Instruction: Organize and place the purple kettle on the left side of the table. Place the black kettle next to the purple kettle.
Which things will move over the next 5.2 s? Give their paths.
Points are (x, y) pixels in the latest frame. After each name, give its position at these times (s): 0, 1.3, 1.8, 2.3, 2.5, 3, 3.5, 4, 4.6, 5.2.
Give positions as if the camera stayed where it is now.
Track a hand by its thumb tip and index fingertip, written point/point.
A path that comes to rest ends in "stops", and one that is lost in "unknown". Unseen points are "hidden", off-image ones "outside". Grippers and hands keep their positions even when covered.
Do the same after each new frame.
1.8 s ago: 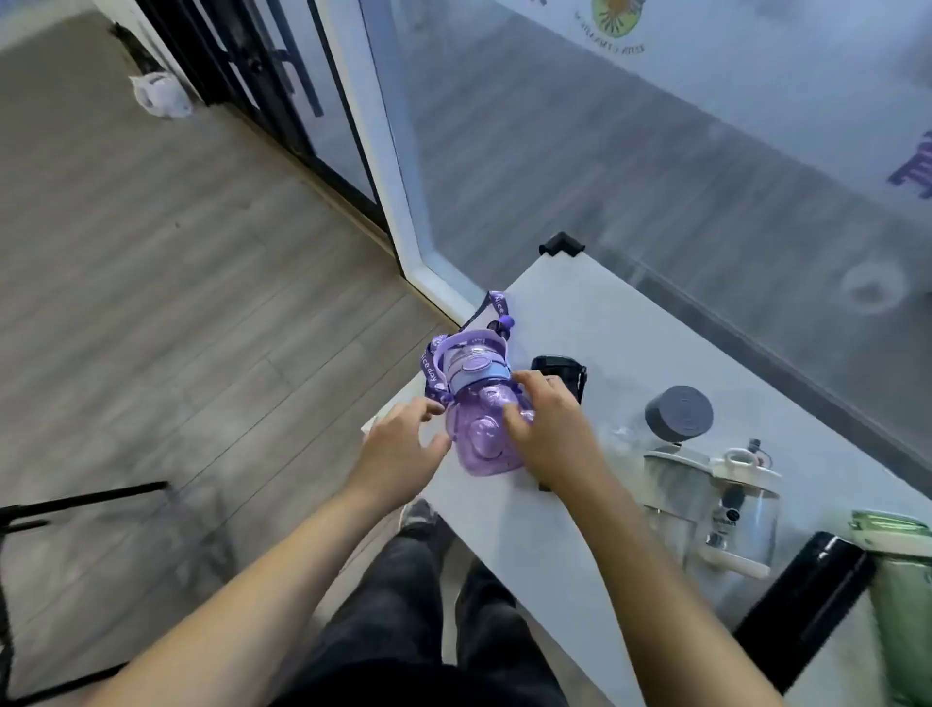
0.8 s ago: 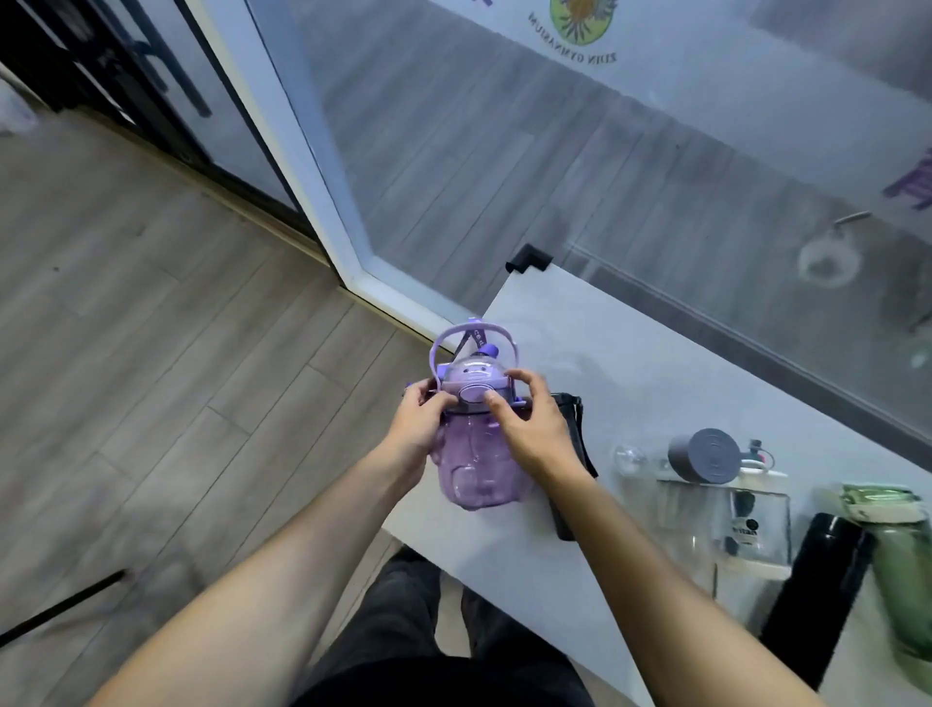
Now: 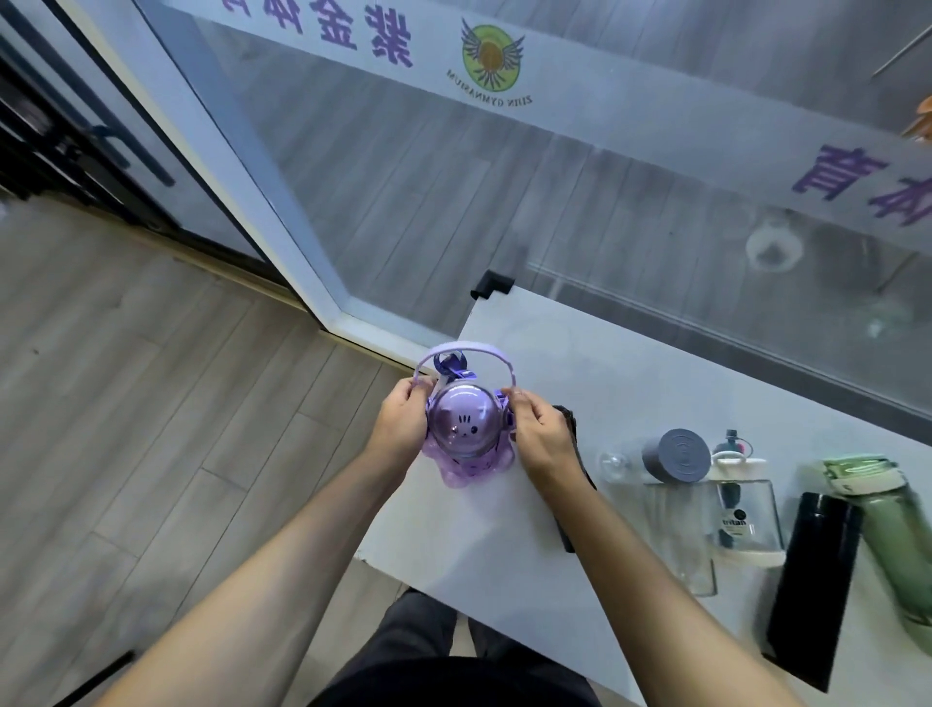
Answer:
purple bottle with handle and strap: (467, 430) (533, 370) (536, 363) (537, 360) (536, 358) (541, 350) (546, 314) stops
black bottle with wrist strap: (565, 474) (565, 474) (565, 474) (565, 474) (565, 474) (565, 474) (565, 474) (565, 474) (555, 461) (542, 443)
left hand: (427, 383)/(439, 387) (472, 359)/(490, 307) (519, 298)/(533, 292) (479, 309)/(483, 301) (469, 307)/(470, 306) (482, 302)/(494, 311) (533, 286)/(523, 287) (533, 277)/(524, 279) (509, 416)/(509, 406) (512, 428)/(527, 411)
right hand: (511, 395)/(491, 408) (544, 336)/(593, 330) (545, 335)/(594, 331) (548, 331)/(603, 331) (544, 331)/(601, 329) (550, 324)/(593, 331) (556, 275)/(580, 301) (558, 265)/(574, 294) (550, 430)/(581, 418) (541, 426)/(579, 419)

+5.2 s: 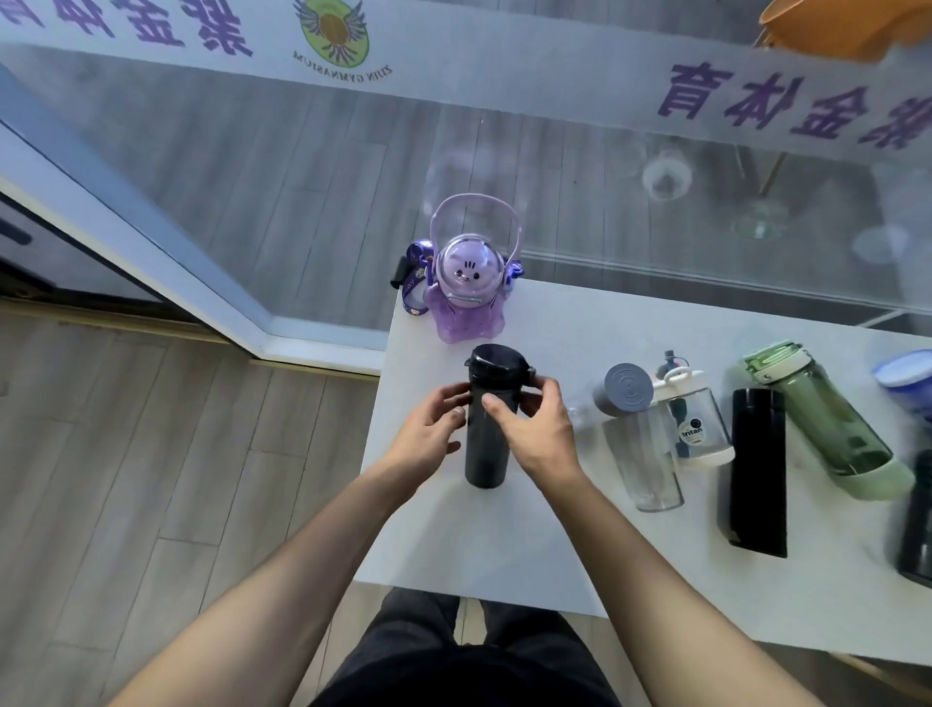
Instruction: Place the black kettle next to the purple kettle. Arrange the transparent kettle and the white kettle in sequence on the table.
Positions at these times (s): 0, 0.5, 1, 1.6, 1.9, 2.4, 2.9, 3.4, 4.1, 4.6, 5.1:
black bottle with wrist strap: (492, 414) (500, 431) (548, 357) (606, 283) (599, 278) (590, 287) stops
clear bottle with round gray cap: (607, 395) (607, 395) (607, 395) (607, 395) (607, 395) (607, 395) (607, 395) (651, 359) (687, 298) (679, 304) (676, 303)
clear tumbler with gray sleeve and lid: (644, 456) (644, 456) (644, 456) (644, 456) (644, 456) (644, 456) (644, 456) (644, 456) (644, 456) (644, 456) (594, 477)
clear bottle with white lid and base: (693, 418) (693, 418) (693, 418) (693, 418) (693, 418) (693, 418) (693, 418) (693, 418) (693, 418) (693, 418) (663, 429)
left hand: (461, 408)/(471, 387) (459, 462)/(475, 425) (463, 450)/(470, 415) (532, 451)/(530, 421) (533, 439)/(532, 412) (526, 429)/(527, 401) (548, 425)/(553, 398) (573, 429)/(579, 405) (601, 323)/(617, 262) (597, 352)/(606, 288) (590, 453)/(541, 421)
right hand: (487, 398)/(523, 381) (485, 445)/(522, 395) (533, 372)/(558, 318) (594, 299)/(611, 253) (587, 289)/(610, 244) (580, 292)/(614, 252) (627, 377)/(647, 327) (655, 379)/(672, 329) (701, 308)/(717, 264) (699, 312)/(729, 257) (660, 410)/(683, 368)

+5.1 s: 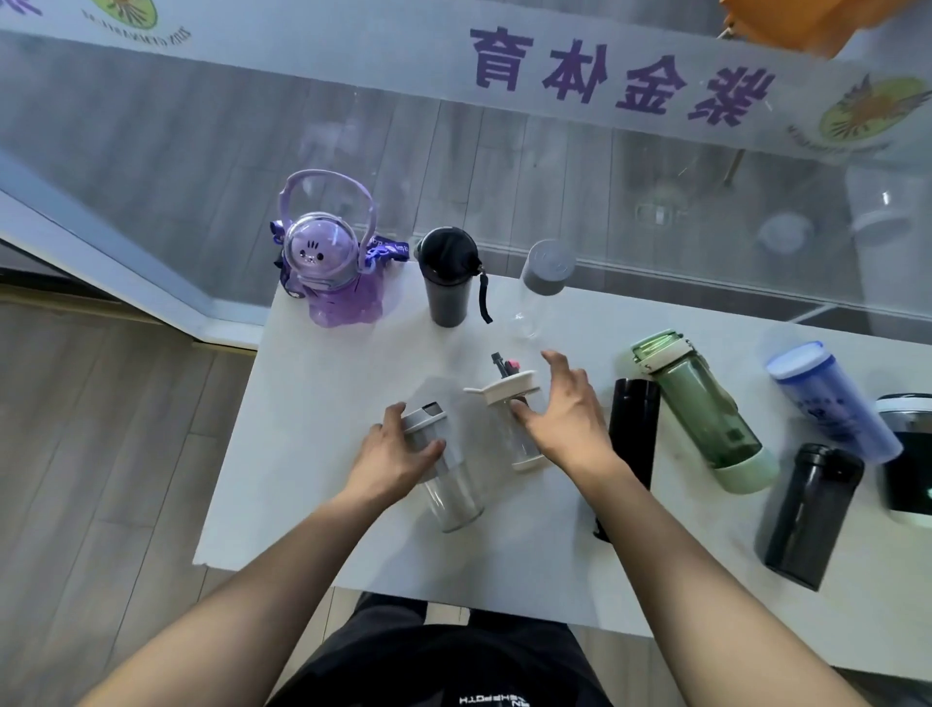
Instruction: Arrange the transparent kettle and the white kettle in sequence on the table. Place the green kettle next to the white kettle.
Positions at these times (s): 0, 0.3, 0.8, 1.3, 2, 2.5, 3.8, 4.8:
clear tumbler with gray sleeve and lid: (441, 466) (437, 446) (440, 425) (438, 449) stops
clear bottle with white lid and base: (520, 418) (511, 417) (528, 411) (531, 429) (605, 382) (639, 322) (651, 312) (626, 313)
green bottle: (703, 410) (703, 410) (703, 410) (703, 410) (703, 410) (703, 410) (698, 408) (761, 339)
left hand: (442, 442)/(405, 408) (446, 444)/(415, 378) (454, 463)/(450, 385) (455, 492)/(451, 409) (541, 375)/(544, 329) (551, 297)/(574, 244) (628, 352)/(660, 291) (625, 350)/(659, 284)
right hand: (511, 398)/(543, 356) (484, 397)/(521, 360) (511, 420)/(563, 370) (515, 451)/(564, 399) (584, 404)/(609, 357) (622, 344)/(639, 294) (673, 373)/(706, 343) (738, 336)/(789, 297)

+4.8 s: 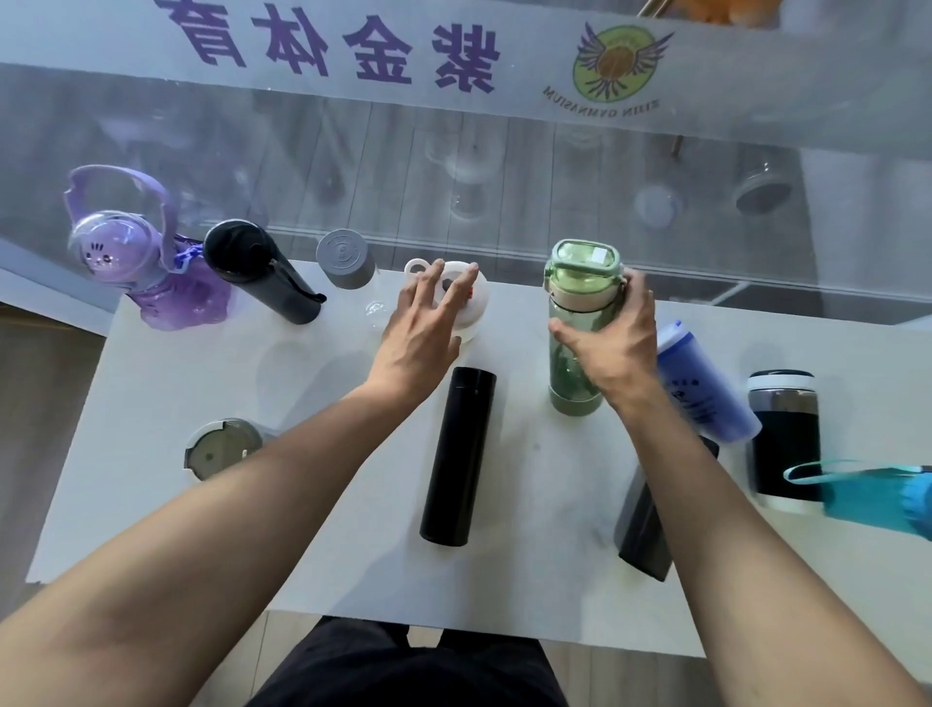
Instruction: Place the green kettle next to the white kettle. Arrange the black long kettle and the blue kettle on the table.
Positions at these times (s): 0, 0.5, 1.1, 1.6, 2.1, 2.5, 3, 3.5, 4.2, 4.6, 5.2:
green bottle: (581, 324) (572, 297) (580, 301) stops
tall black thermos: (457, 456) (457, 456) (457, 456) (457, 456) (475, 463) (540, 471) (674, 449) (903, 341) (854, 328) (807, 322) (723, 318)
blue bottle with white lid: (702, 385) (702, 385) (702, 385) (702, 385) (702, 385) (702, 385) (702, 385) (702, 385) (688, 393) (672, 403) (612, 441)
smoky black bottle with flip lid: (664, 513) (664, 513) (664, 513) (664, 513) (664, 513) (664, 513) (664, 513) (664, 513) (664, 513) (664, 513) (616, 585)
left hand: (443, 343)/(467, 270) (453, 415)/(467, 356) (453, 420)/(467, 368) (447, 437)/(461, 387) (406, 455)/(418, 410) (447, 456)/(463, 413) (518, 465)/(535, 423) (678, 431)/(687, 388) (716, 464)/(717, 397) (702, 473)/(713, 404) (651, 510)/(646, 446)
right hand: (550, 322)/(605, 277) (543, 318)/(602, 268) (551, 320)/(612, 275) (534, 379)/(593, 351) (461, 403)/(508, 398) (531, 436)/(588, 410) (661, 440)/(744, 413) (853, 347)/outside (817, 333)/(882, 292) (778, 329)/(836, 286) (704, 333)/(756, 281)

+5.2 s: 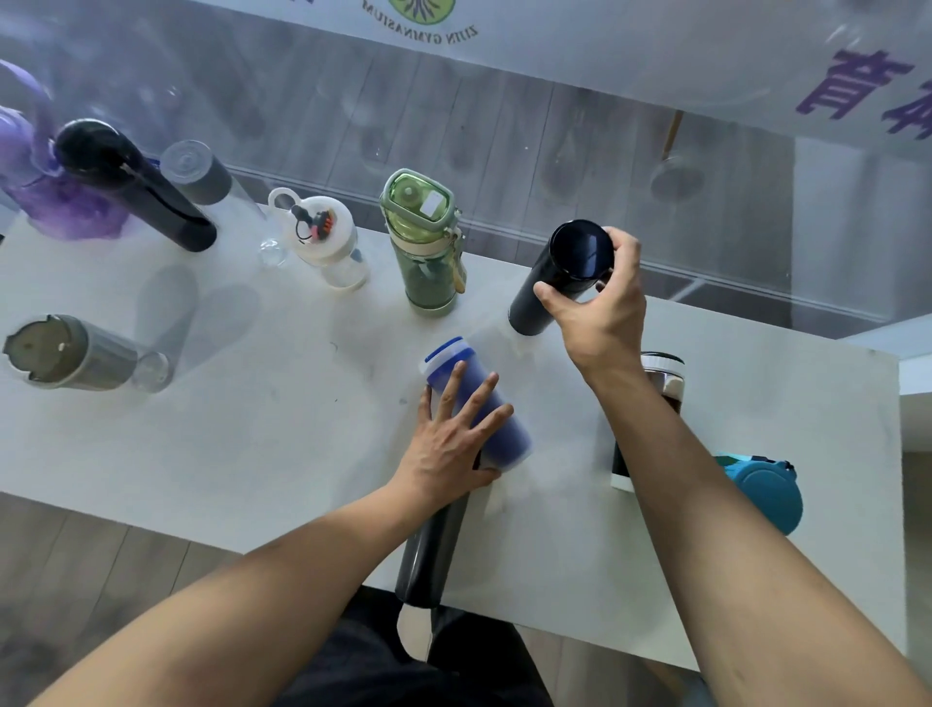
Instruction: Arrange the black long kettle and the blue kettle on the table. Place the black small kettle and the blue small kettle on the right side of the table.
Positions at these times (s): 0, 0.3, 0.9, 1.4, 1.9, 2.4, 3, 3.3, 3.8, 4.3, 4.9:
blue bottle with white lid: (476, 404) (474, 403) (474, 385) (486, 387) (523, 385) (520, 404) (625, 339) (668, 303) stops
smoky black bottle with flip lid: (434, 536) (430, 537) (426, 526) (392, 457) (407, 382) (395, 390) stops
short black-sleeved flask with silver rim: (648, 417) (648, 417) (648, 417) (648, 417) (648, 417) (648, 417) (648, 417) (648, 417) (648, 417) (648, 417) (671, 407)
left hand: (493, 472)/(500, 408) (492, 472)/(500, 407) (451, 499)/(415, 439) (419, 450)/(390, 376) (417, 423)/(392, 349) (407, 431)/(399, 343) (527, 408)/(525, 356) (584, 436)/(575, 392) (576, 413)/(571, 374) (619, 358)/(634, 316) (635, 379)/(677, 316)
right hand: (536, 287)/(593, 239) (528, 281)/(581, 235) (450, 389)/(488, 349) (459, 403)/(507, 337) (484, 405)/(554, 357) (492, 417)/(560, 376) (608, 359)/(668, 304) (648, 324)/(700, 267) (641, 330)/(683, 273) (673, 369)/(719, 334) (672, 350)/(682, 359)

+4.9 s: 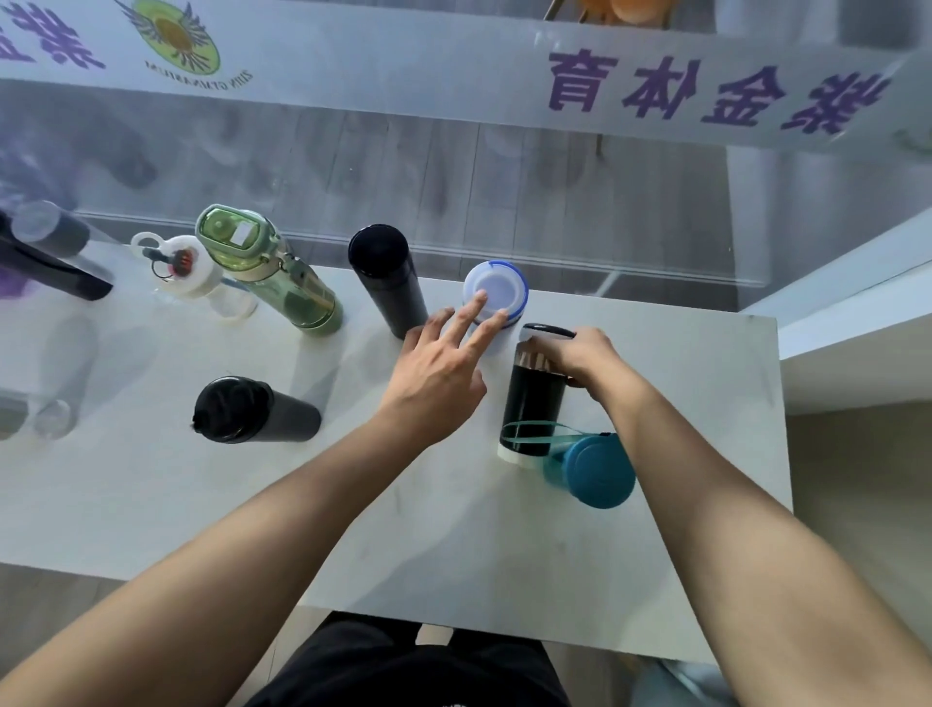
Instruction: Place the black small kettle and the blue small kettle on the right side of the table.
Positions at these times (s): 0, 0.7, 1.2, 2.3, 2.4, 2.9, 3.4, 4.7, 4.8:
tall black thermos: (387, 280) (387, 280) (390, 284) (360, 280) stops
blue bottle with white lid: (494, 299) (494, 299) (492, 306) (474, 300) (456, 298) (448, 296) stops
short black-sleeved flask with silver rim: (534, 394) (575, 313) (565, 312) (544, 309) (537, 308) stops
teal bottle with loop strap: (590, 468) (590, 468) (590, 468) (590, 468) (590, 468) (590, 468) (586, 471) (628, 332) (628, 332)
left hand: (470, 372)/(497, 308) (487, 331)/(507, 269) (390, 292)/(402, 234) (468, 328)/(490, 269) (454, 327)/(474, 266) (461, 321)/(472, 258) (520, 383)/(544, 328) (459, 394)/(470, 348) (411, 398)/(419, 355)
right hand: (521, 340)/(542, 347) (553, 328)/(600, 279) (542, 326)/(591, 281) (519, 323)/(567, 274) (513, 323)/(559, 273) (535, 329)/(599, 265) (571, 505)/(592, 433) (536, 338)/(554, 286) (476, 359)/(486, 308)

